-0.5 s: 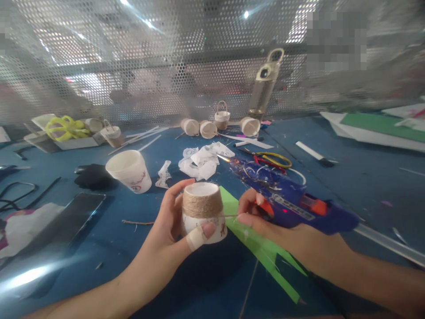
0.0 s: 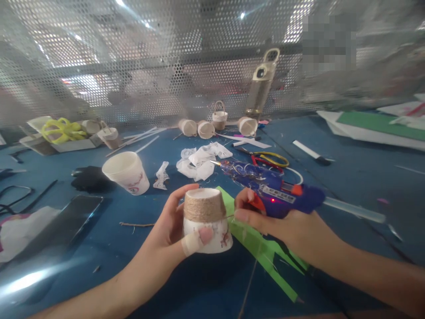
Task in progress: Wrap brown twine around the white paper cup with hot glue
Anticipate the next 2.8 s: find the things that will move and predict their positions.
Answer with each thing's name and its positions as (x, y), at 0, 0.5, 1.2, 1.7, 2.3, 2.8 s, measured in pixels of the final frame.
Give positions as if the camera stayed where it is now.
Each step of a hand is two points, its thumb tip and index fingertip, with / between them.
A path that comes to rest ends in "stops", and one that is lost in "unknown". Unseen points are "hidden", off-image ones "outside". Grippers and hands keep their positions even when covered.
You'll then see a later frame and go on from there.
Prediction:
white paper cup wrapped with twine: (207, 220) (210, 224) (210, 229) (206, 223) (212, 231) (198, 224)
blue hot glue gun: (272, 190) (271, 191) (274, 206) (273, 206) (278, 209) (294, 231)
brown twine strand: (234, 216) (236, 219) (250, 252) (244, 253) (243, 255) (224, 264)
left hand: (212, 221)/(199, 188) (210, 226)/(204, 189) (224, 238)/(211, 192) (212, 221)/(202, 188) (207, 222)/(204, 191) (206, 232)/(194, 180)
right hand: (233, 209)/(244, 213) (233, 209)/(244, 215) (229, 221)/(241, 215) (228, 220)/(238, 219) (230, 220)/(241, 215) (245, 232)/(252, 233)

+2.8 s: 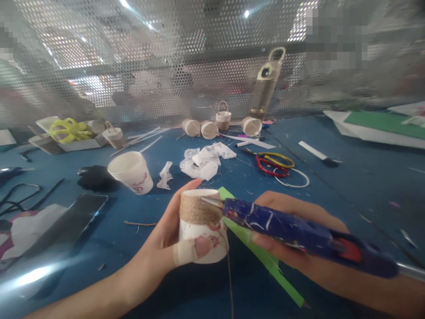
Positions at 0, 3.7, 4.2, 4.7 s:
white paper cup wrapped with twine: (203, 225) (191, 212) (190, 212) (196, 211)
blue hot glue gun: (302, 235) hidden (307, 246) (296, 233)
brown twine strand: (229, 266) (211, 258) (207, 259) (218, 259)
left hand: (211, 234)/(199, 180) (199, 221)/(180, 174) (192, 217)/(181, 174) (208, 222)/(184, 176)

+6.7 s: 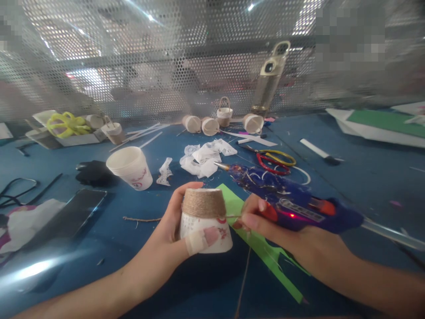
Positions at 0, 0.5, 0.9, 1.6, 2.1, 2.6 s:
white paper cup wrapped with twine: (205, 220) (209, 225) (211, 227) (211, 227) (213, 227) (214, 224)
blue hot glue gun: (296, 200) (288, 201) (285, 203) (282, 204) (284, 211) (285, 212)
brown twine strand: (239, 217) (248, 244) (249, 248) (250, 250) (247, 252) (246, 252)
left hand: (221, 223)/(201, 187) (222, 231)/(204, 189) (225, 235)/(208, 189) (225, 236)/(208, 188) (227, 238)/(206, 183) (217, 224)/(202, 179)
right hand: (241, 213)/(249, 221) (245, 219)/(236, 221) (241, 215)/(248, 223) (239, 217)/(248, 210) (236, 215)/(247, 215) (238, 216)/(252, 217)

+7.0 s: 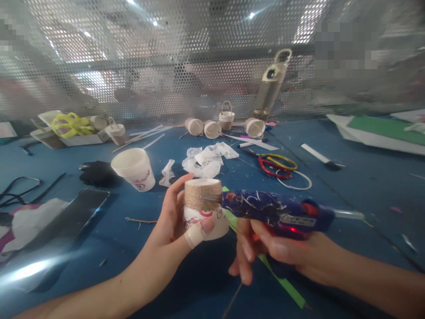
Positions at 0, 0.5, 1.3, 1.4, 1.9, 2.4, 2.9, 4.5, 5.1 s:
white paper cup wrapped with twine: (205, 209) (207, 214) (213, 219) (213, 219) (219, 224) (222, 227) (221, 223) (195, 221) (196, 220)
blue hot glue gun: (279, 211) (298, 207) (296, 200) (295, 200) (291, 202) (289, 203) (283, 201) (314, 250) (315, 255)
brown twine strand: (237, 244) (243, 219) (245, 217) (245, 217) (247, 223) (263, 258) (260, 250) (226, 257) (232, 256)
left hand: (209, 213)/(192, 175) (212, 215)/(198, 180) (212, 218)/(202, 184) (212, 219)/(202, 185) (224, 223)/(207, 186) (227, 229)/(211, 188) (222, 224)/(212, 182) (187, 201)/(197, 180) (186, 207)/(188, 178)
right hand: (270, 254)/(271, 250) (244, 225)/(264, 227) (247, 211)/(258, 220) (248, 211)/(259, 220) (247, 214)/(254, 219) (247, 216)/(249, 223) (243, 216)/(253, 221) (281, 237)/(297, 259) (275, 234)/(296, 251)

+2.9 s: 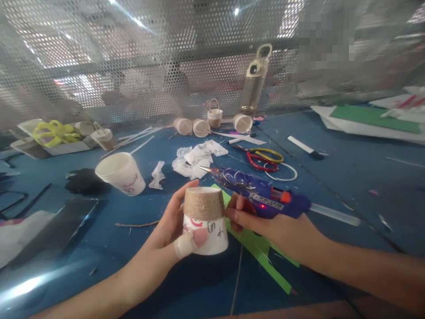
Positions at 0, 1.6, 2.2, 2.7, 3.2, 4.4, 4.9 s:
white paper cup wrapped with twine: (205, 221) (178, 221) (180, 220) (181, 218) (180, 214) (188, 214) (190, 211)
blue hot glue gun: (262, 194) (289, 238) (291, 243) (290, 244) (287, 237) (274, 217) (268, 206)
brown twine strand: (241, 244) (208, 253) (215, 252) (212, 253) (207, 252) (217, 251) (224, 227)
left hand: (204, 221)/(197, 181) (167, 203)/(182, 180) (168, 208)/(173, 179) (172, 209)/(174, 179) (166, 203)/(174, 181) (179, 203)/(180, 180) (189, 207)/(182, 181)
right hand: (225, 212)/(236, 215) (261, 229)/(275, 248) (256, 227)/(275, 241) (257, 231)/(275, 243) (251, 227)/(272, 240) (225, 240)/(230, 230) (220, 231)/(226, 229)

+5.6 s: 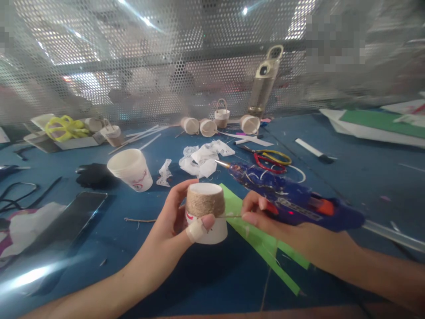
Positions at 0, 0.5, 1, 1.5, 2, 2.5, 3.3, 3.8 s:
white paper cup wrapped with twine: (207, 214) (208, 216) (212, 221) (216, 223) (217, 226) (217, 227) (223, 228) (213, 230)
blue hot glue gun: (294, 198) (292, 200) (287, 197) (284, 199) (284, 205) (282, 210) (281, 208) (290, 223)
brown twine strand: (238, 216) (238, 216) (240, 218) (242, 219) (268, 263) (270, 270) (266, 263) (266, 276)
left hand: (211, 211)/(199, 184) (208, 207)/(204, 187) (211, 208)/(209, 189) (212, 212)/(215, 190) (212, 212)/(221, 190) (204, 213)/(223, 195) (209, 204)/(219, 193) (201, 202)/(216, 190)
right hand: (240, 213)/(256, 213) (240, 212)/(258, 211) (239, 210)/(258, 214) (239, 212)/(257, 212) (239, 216)/(256, 216) (236, 220)/(255, 218) (240, 217)/(254, 216) (244, 230)/(264, 232)

